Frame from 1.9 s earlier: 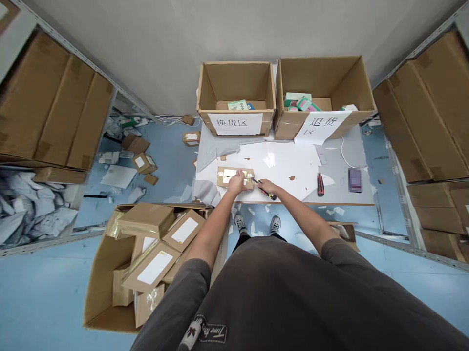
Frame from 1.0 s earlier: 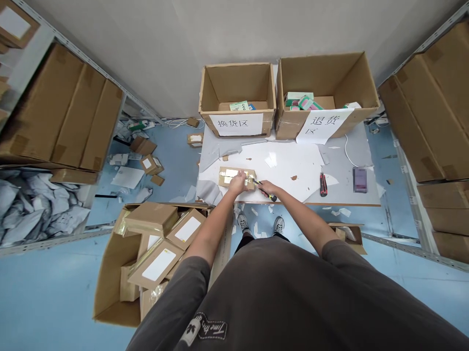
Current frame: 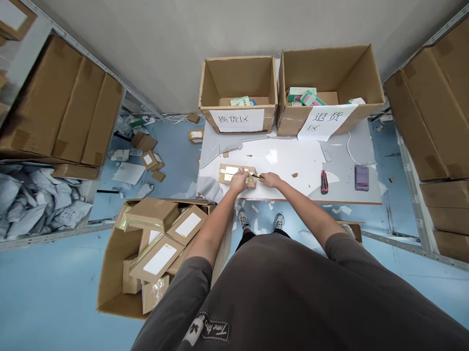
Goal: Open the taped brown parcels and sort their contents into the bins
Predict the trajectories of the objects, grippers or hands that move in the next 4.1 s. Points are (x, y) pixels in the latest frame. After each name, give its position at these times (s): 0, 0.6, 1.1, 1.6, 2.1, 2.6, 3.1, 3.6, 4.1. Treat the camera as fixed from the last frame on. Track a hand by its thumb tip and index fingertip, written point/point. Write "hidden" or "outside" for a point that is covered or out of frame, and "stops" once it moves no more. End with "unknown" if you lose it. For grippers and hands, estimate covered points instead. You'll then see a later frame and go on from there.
yellow and black utility knife: (264, 179) (271, 189) (275, 187) (266, 180) (265, 178) (266, 177) (267, 177) (268, 175) (278, 179)
left hand: (247, 190)/(249, 178) (247, 190)/(248, 178) (246, 178)/(248, 168) (249, 179)/(249, 170) (248, 178)/(249, 173) (247, 177)/(249, 173) (246, 177)/(249, 173) (248, 176)/(249, 173) (246, 172)/(243, 169)
right hand: (258, 181)/(261, 182) (254, 187)/(261, 187) (266, 182)/(271, 185) (261, 181)/(264, 180) (260, 181)/(262, 180) (261, 180)/(262, 178) (261, 178)/(263, 176) (264, 177)/(269, 177) (281, 170)/(282, 174)

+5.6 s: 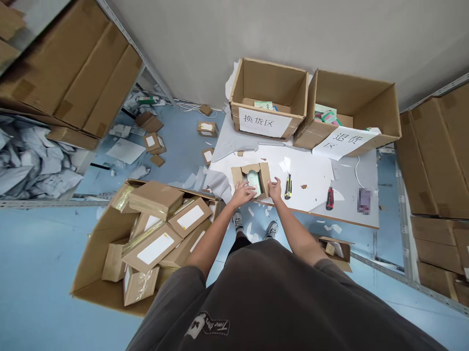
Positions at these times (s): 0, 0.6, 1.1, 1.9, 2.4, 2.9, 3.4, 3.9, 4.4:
small brown cardboard parcel: (251, 181) (249, 182) (252, 177) (243, 167) (237, 166) stops
green and white product box: (254, 181) (254, 181) (253, 174) (256, 165) (289, 163) (295, 169) (301, 167) (290, 173) (276, 188)
left hand: (256, 194)/(254, 198) (255, 203)/(262, 201) (252, 200)/(257, 201) (246, 187)/(245, 189) (274, 177)/(276, 158) (295, 188)/(286, 166) (294, 186)/(287, 163) (289, 184)/(280, 172) (268, 193)/(278, 180)
right hand: (269, 180)/(272, 176) (255, 175)/(248, 164) (242, 185)/(257, 171) (256, 171)/(262, 159) (290, 171)/(295, 156) (296, 176)/(302, 162) (302, 172)/(297, 167) (292, 172)/(286, 173) (275, 177)/(274, 180)

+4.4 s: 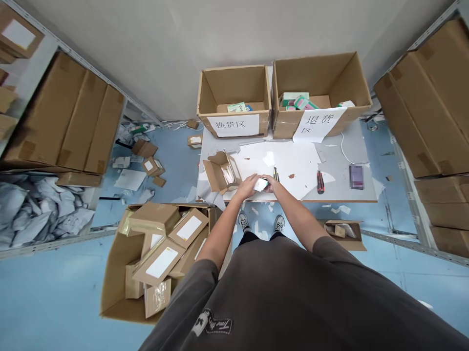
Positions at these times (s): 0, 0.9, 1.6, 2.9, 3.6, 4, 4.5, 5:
pale tumbler with shiny lid: hidden (258, 175) (260, 174) (259, 154) (253, 146) (258, 146) (264, 142) (265, 141)
left hand: (254, 191)/(261, 177) (250, 173)/(244, 160) (260, 184)/(259, 169) (263, 174)/(252, 152) (260, 167)/(241, 144) (265, 170)/(245, 143) (272, 169)/(251, 139) (272, 170)/(251, 137)
right hand: (258, 174)/(258, 178) (259, 182)/(261, 171) (260, 180)/(264, 175) (260, 139)/(274, 136) (261, 169)/(263, 133) (257, 177)/(264, 140) (257, 172)/(274, 138) (262, 179)/(280, 137)

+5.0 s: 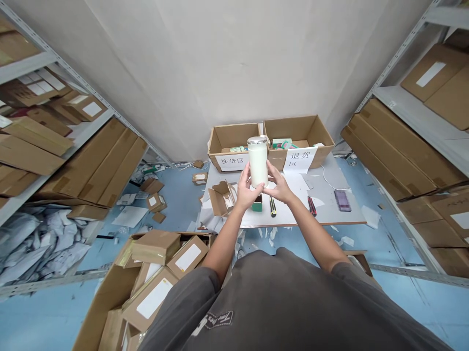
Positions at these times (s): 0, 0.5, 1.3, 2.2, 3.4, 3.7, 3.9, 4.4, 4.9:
pale tumbler with shiny lid: (258, 163) (260, 164) (255, 162) (255, 166) (256, 186) (254, 187) (256, 190) (259, 197) (259, 200)
left hand: (264, 182)/(248, 161) (266, 183)/(251, 160) (263, 182)/(246, 155) (264, 184)/(247, 155) (257, 178)/(258, 168) (254, 187)/(254, 176) (255, 191)/(256, 181) (259, 201)/(259, 192) (254, 200)/(255, 192)
right hand: (257, 189)/(267, 159) (251, 193)/(260, 168) (252, 192)/(255, 169) (252, 193)/(251, 172) (257, 202)/(258, 185) (260, 207)/(265, 187) (259, 206)/(262, 190) (259, 206)/(259, 195) (258, 206)/(259, 195)

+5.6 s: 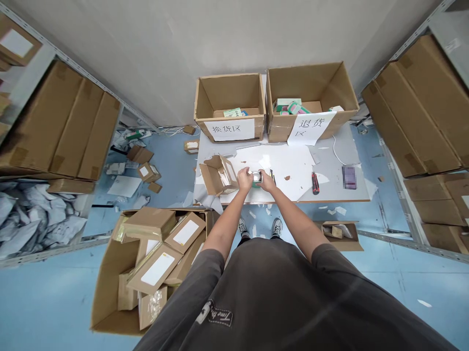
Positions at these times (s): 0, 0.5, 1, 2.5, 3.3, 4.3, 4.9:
green and white product box: (256, 180) (255, 181) (255, 180) (258, 181) (255, 177) (308, 92) (286, 106)
left hand: (250, 175)/(250, 167) (251, 175)/(253, 173) (248, 180)/(246, 178) (259, 179)/(258, 177) (255, 182)/(251, 167) (309, 96)/(321, 73) (280, 97)/(284, 69)
right hand: (254, 185)/(257, 172) (254, 185)/(255, 171) (254, 185)/(257, 171) (258, 185)/(259, 174) (253, 186)/(257, 177) (312, 100)/(316, 79) (296, 91)/(298, 70)

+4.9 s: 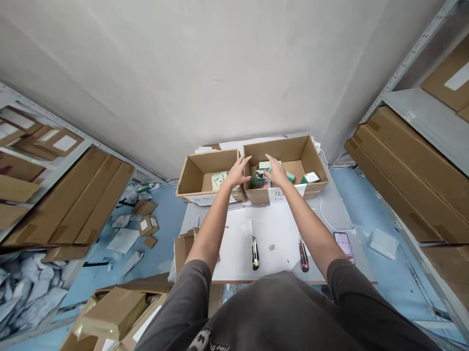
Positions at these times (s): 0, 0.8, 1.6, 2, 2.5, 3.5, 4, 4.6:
small brown cardboard parcel: (186, 251) (186, 259) (210, 259) (370, 331) outside hidden hidden hidden
left hand: (249, 179)/(250, 157) (192, 268)/(196, 254) (218, 290)/(225, 285) outside outside (252, 324)/(248, 299) outside outside/(104, 343)
right hand: (265, 172)/(264, 156) (198, 259)/(194, 243) (238, 287)/(234, 283) outside outside (305, 309)/(303, 283) outside (134, 330)/(119, 315)

